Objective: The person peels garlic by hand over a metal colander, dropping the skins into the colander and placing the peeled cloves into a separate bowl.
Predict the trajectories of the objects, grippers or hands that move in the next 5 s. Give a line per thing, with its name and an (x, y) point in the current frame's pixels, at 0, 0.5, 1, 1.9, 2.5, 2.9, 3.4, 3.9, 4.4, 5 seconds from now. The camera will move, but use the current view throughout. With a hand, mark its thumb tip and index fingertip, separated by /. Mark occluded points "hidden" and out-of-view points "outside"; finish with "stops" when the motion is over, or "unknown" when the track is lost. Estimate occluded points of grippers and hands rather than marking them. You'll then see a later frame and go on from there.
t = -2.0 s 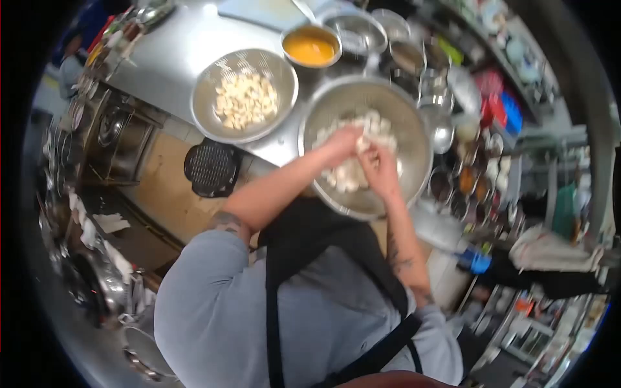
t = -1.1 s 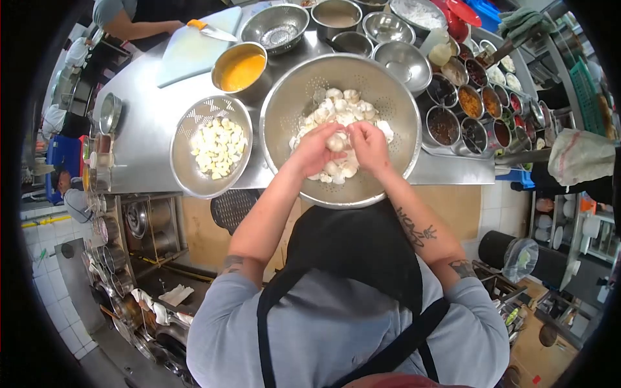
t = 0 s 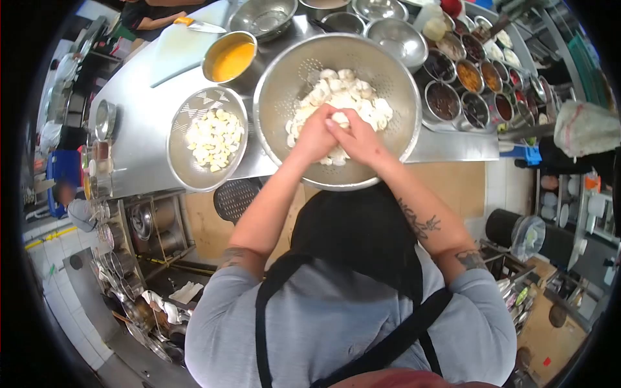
garlic bulb: (340, 119) (343, 120) (332, 125) (323, 120) (326, 125) (335, 127) (323, 125) (325, 113) (335, 114) (322, 120)
left hand: (341, 127)/(339, 111) (347, 127)/(353, 114) (330, 105)/(340, 106) (310, 102)/(331, 107) (319, 107)/(326, 113) (328, 109)/(342, 105) (315, 107)/(320, 111) (316, 108)/(322, 108) (324, 109)/(332, 108) (314, 107)/(324, 112)
right hand: (332, 120)/(342, 116) (350, 106)/(347, 120) (320, 134)/(328, 96) (320, 131)/(324, 109) (337, 112)/(345, 124) (335, 111)/(335, 123) (336, 108)/(339, 112) (330, 121)/(327, 113) (343, 116)/(336, 109) (325, 117)/(322, 101)

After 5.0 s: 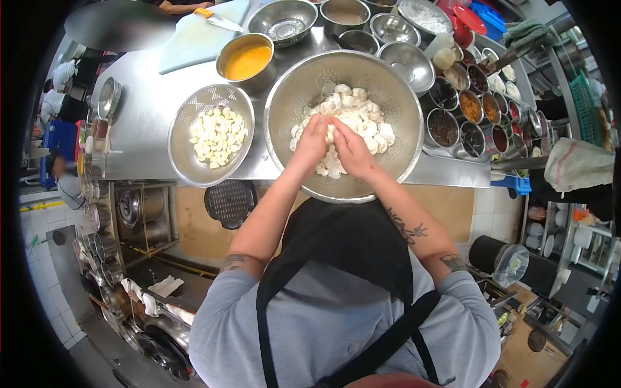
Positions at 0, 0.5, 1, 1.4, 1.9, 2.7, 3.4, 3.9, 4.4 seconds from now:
garlic bulb: (330, 133) (332, 141) (332, 135) (334, 144) (342, 142) (334, 140) (339, 137) (338, 140) (341, 136)
left hand: (324, 119)/(332, 126) (330, 125)/(337, 129) (327, 119)/(337, 127) (332, 128)/(340, 130) (339, 130)/(349, 131) (330, 124)/(337, 128) (331, 126)/(340, 135) (334, 128)/(339, 127) (335, 122)/(343, 129)
right hand: (333, 131)/(331, 115) (336, 133)/(332, 128) (345, 124)/(334, 127) (336, 130)/(332, 138) (349, 124)/(345, 133) (335, 125)/(330, 130) (345, 123)/(340, 130) (340, 126)/(339, 135) (342, 120)/(342, 129)

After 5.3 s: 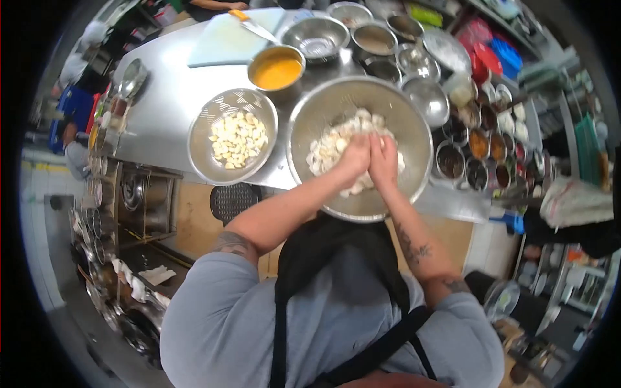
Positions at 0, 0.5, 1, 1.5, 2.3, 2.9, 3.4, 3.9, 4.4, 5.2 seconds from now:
garlic bulb: (371, 156) (380, 154) (321, 119) hidden hidden hidden hidden hidden hidden hidden
garlic bulb: hidden hidden hidden hidden hidden (512, 299) (496, 311) (477, 324) (433, 344) (426, 354)
left hand: (371, 137)/(371, 143) (377, 145)/(378, 151) (352, 153)/(355, 154) (363, 167)/(363, 174) (452, 221)/(448, 226) (518, 292)/(512, 296) (494, 309)/(489, 309) (470, 331)/(466, 326) (426, 355)/(427, 343) (420, 360)/(426, 351)
right hand: (374, 135)/(373, 140) (387, 140)/(378, 144) (314, 96)/(307, 108) (305, 114)/(295, 121) (478, 233)/(475, 225) (514, 302)/(516, 298) (503, 314)/(498, 315) (481, 328)/(474, 330) (434, 349)/(429, 339) (427, 358)/(427, 349)

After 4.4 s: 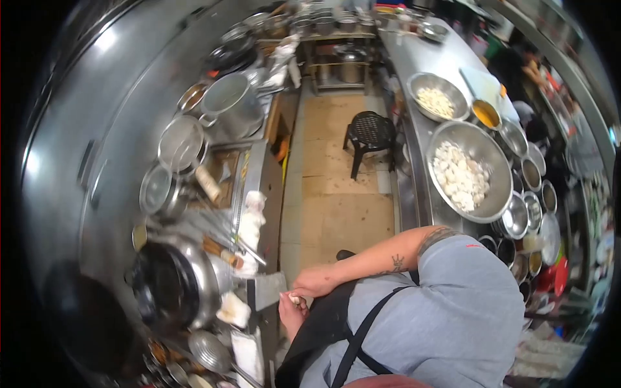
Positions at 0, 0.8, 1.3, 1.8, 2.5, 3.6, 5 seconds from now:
garlic bulb: (296, 299) (281, 294) (270, 317) (274, 323) (277, 304) hidden (350, 284)
left hand: (278, 293)/(294, 294) (274, 284)/(285, 292) (261, 305)/(273, 312) (265, 313)/(278, 318) (266, 291)/(280, 298) (454, 154)/(453, 163) (346, 279)/(350, 286)
right hand: (293, 298)/(304, 293) (277, 293)/(285, 296) (269, 322)/(282, 318) (273, 335)/(287, 328) (277, 315)/(285, 313) (494, 157)/(495, 172) (401, 213)/(401, 220)

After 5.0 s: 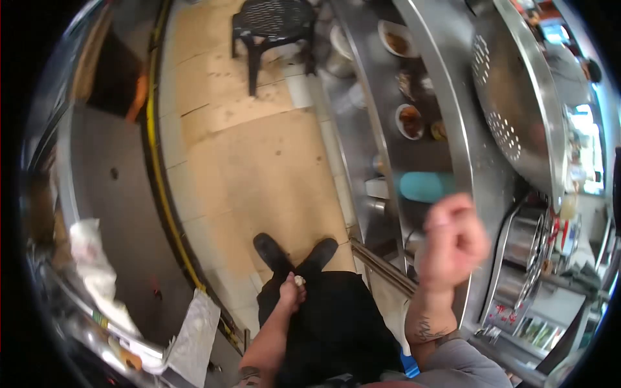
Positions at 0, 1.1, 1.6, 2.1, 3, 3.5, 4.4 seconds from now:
garlic bulb: (299, 280) hidden hidden hidden (550, 97) (543, 98) (545, 101)
left hand: (290, 273)/(301, 284) (601, 136)/(584, 134) (545, 95)/(527, 96) (553, 98)/(541, 100) (554, 107)/(547, 99) (561, 99)/(551, 95) (554, 92)/(540, 91)
right hand: (433, 210)/(435, 235) (585, 153)/(580, 136) (546, 105)/(539, 97) (546, 105)/(538, 95) (557, 100)/(552, 102) (538, 107)/(525, 96) (549, 106)/(541, 107)

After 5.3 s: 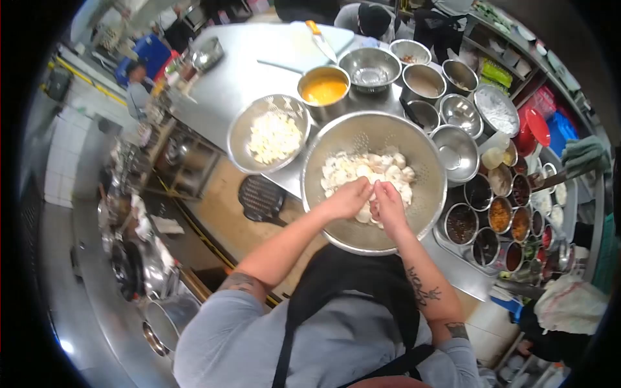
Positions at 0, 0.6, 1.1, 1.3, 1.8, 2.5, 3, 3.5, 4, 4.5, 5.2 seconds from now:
garlic bulb: (373, 192) hidden hidden hidden hidden (466, 328) outside outside outside (361, 382) (311, 356)
left hand: (372, 187)/(365, 191) (384, 185)/(376, 195) (387, 175)/(390, 189) (385, 174)/(386, 191) (391, 179)/(391, 198) (477, 318)/(466, 319) outside outside outside outside (291, 362)/(299, 367)
right hand: (375, 184)/(374, 190) (389, 180)/(373, 195) (394, 176)/(383, 188) (391, 175)/(382, 186) (391, 188)/(389, 194) (486, 326)/(477, 328) outside outside outside (342, 386)/(359, 385) (294, 349)/(302, 357)

